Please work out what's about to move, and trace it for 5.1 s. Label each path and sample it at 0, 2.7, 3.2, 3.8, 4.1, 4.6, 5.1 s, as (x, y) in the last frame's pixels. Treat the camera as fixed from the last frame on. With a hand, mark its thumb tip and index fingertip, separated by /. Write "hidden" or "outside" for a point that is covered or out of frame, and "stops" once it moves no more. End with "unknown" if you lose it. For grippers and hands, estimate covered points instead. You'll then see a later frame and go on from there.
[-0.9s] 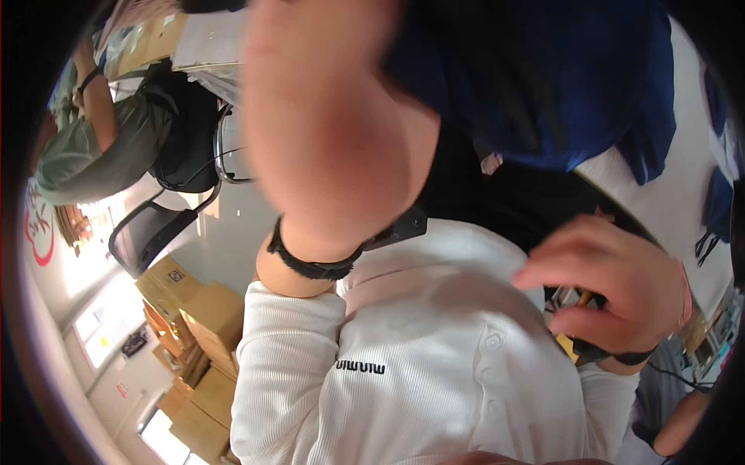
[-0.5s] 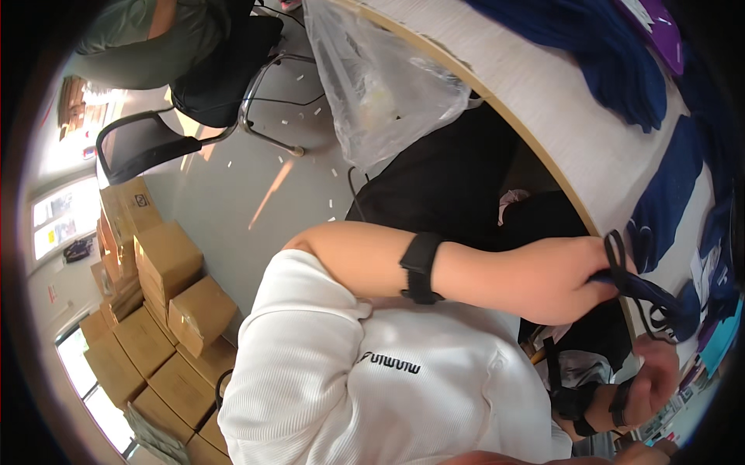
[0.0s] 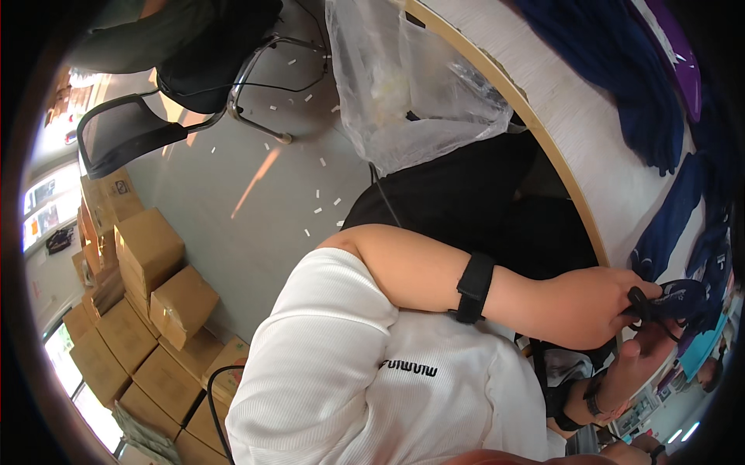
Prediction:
navy eye mask with black straps: (675, 302) hidden outside (633, 259) (647, 268) (643, 260) (647, 245)
right hand: (629, 355)/(672, 305) (720, 292)/(718, 237) (691, 329)/(700, 281) (605, 281)/(659, 243) (619, 282)/(669, 258) (636, 292)/(640, 277) (580, 380)/(602, 363)

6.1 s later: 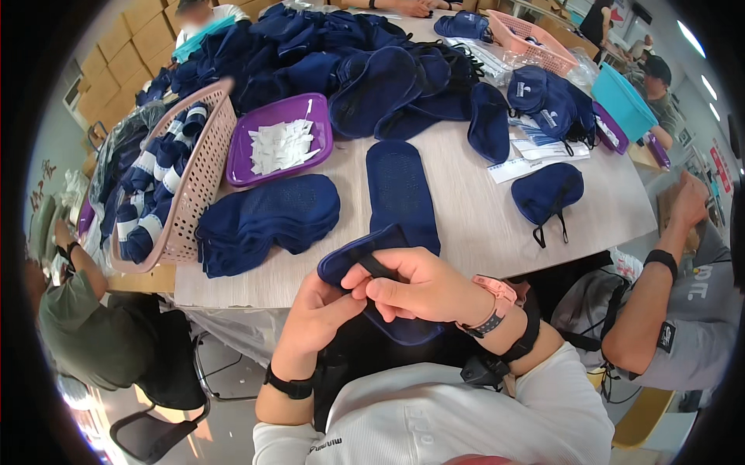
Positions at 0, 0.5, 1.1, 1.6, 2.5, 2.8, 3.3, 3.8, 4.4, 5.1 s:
navy eye mask with black straps: (378, 273) (385, 287) (347, 264) (352, 240) (349, 240) (346, 237) (347, 238) (346, 235) (345, 238) (346, 242)
left hand: (360, 295)/(367, 262) (338, 235)/(357, 238) (267, 221)/(284, 208) (355, 251)/(350, 229) (347, 253)/(353, 243) (347, 253)/(354, 240) (345, 256)/(348, 249) (345, 256)/(347, 241) (345, 257)/(349, 243) (353, 262)/(349, 241)
right hand: (368, 288)/(349, 287) (385, 312)/(376, 312) (386, 265)/(363, 230) (379, 224)/(377, 215) (349, 264)/(352, 256) (352, 259)/(355, 247) (350, 265)/(353, 259) (350, 261)/(351, 251) (358, 258)/(362, 248) (363, 259)/(362, 253)

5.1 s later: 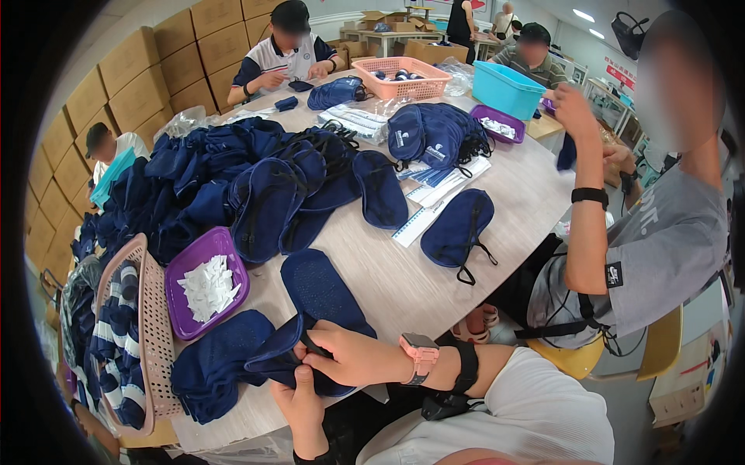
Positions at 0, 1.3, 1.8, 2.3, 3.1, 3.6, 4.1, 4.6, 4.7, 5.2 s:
right hand: (310, 362)/(307, 357) (314, 366)/(301, 361) (314, 367)/(302, 362) (314, 367)/(301, 360) (314, 368)/(301, 359) (315, 367)/(303, 360) (313, 367)/(300, 358) (314, 367)/(302, 362) (314, 367)/(302, 361) (313, 384)/(300, 389)

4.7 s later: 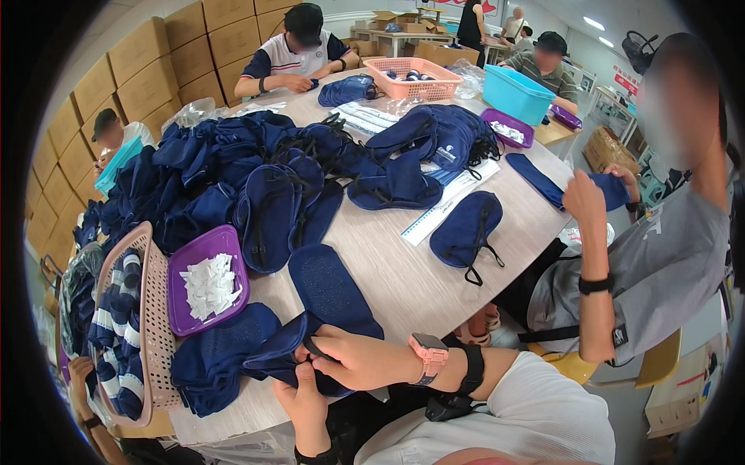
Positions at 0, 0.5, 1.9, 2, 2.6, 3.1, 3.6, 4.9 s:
left hand: (303, 363)/(299, 348) (277, 359)/(280, 354) (290, 345)/(289, 342) (291, 345)/(289, 342) (288, 345)/(286, 339) (289, 345)/(287, 339) (287, 346)/(286, 341) (274, 348)/(272, 342)
right hand: (319, 363)/(306, 357) (317, 380)/(304, 385) (343, 460)/(341, 458) (343, 460)/(343, 458) (347, 457)/(350, 453) (350, 456)/(353, 451) (350, 456)/(356, 450) (329, 426)/(329, 424)

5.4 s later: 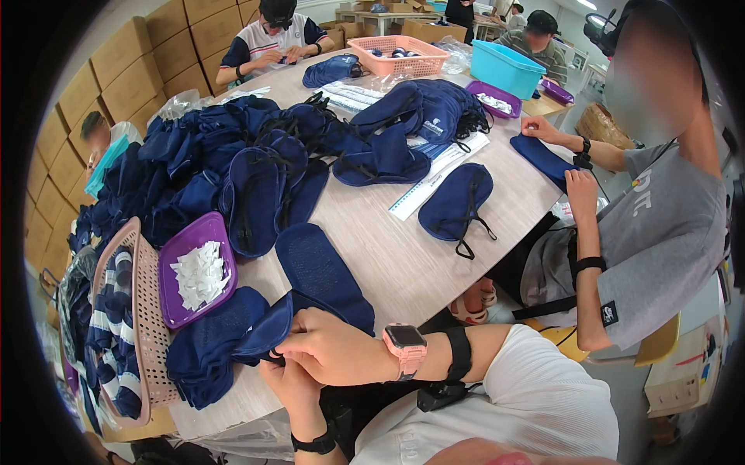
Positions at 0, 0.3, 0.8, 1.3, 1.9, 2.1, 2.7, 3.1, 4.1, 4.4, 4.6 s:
left hand: (289, 339)/(287, 335) (284, 338)/(281, 330) (291, 361)/(290, 329) (298, 350)/(305, 329) (293, 353)/(298, 334) (292, 353)/(298, 334) (295, 360)/(289, 334) (292, 364)/(290, 340) (291, 366)/(286, 344) (274, 361)/(274, 356) (263, 358)/(263, 356)
right hand: (293, 358)/(278, 354) (293, 348)/(280, 345) (296, 334)/(287, 334) (306, 350)/(298, 347) (303, 350)/(295, 345) (304, 350)/(296, 350) (305, 345)/(298, 328) (303, 352)/(297, 348) (301, 357)/(293, 351) (306, 369)/(280, 358) (310, 374)/(280, 364)

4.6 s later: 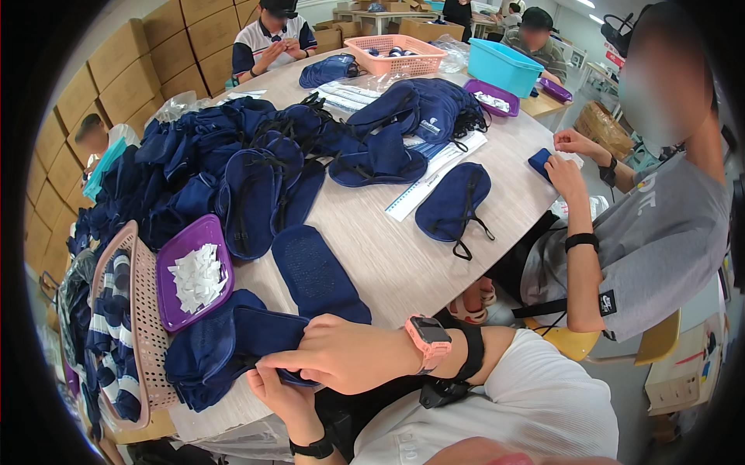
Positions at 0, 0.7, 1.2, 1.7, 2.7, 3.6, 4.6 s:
navy eye mask with black straps: (270, 339) (303, 352) (325, 362) (315, 357) (297, 348) (279, 340) (279, 340)
left hand: (260, 361)/(261, 359) (300, 368)/(298, 350) (332, 378)/(317, 341) (321, 376)/(302, 336) (303, 368)/(295, 345) (289, 365)/(289, 344) (285, 362)/(287, 360)
right hand: (308, 377)/(277, 367) (302, 368)/(282, 325) (304, 325)/(302, 317) (300, 356)/(277, 324) (301, 346)/(281, 312) (296, 351)/(293, 345) unknown

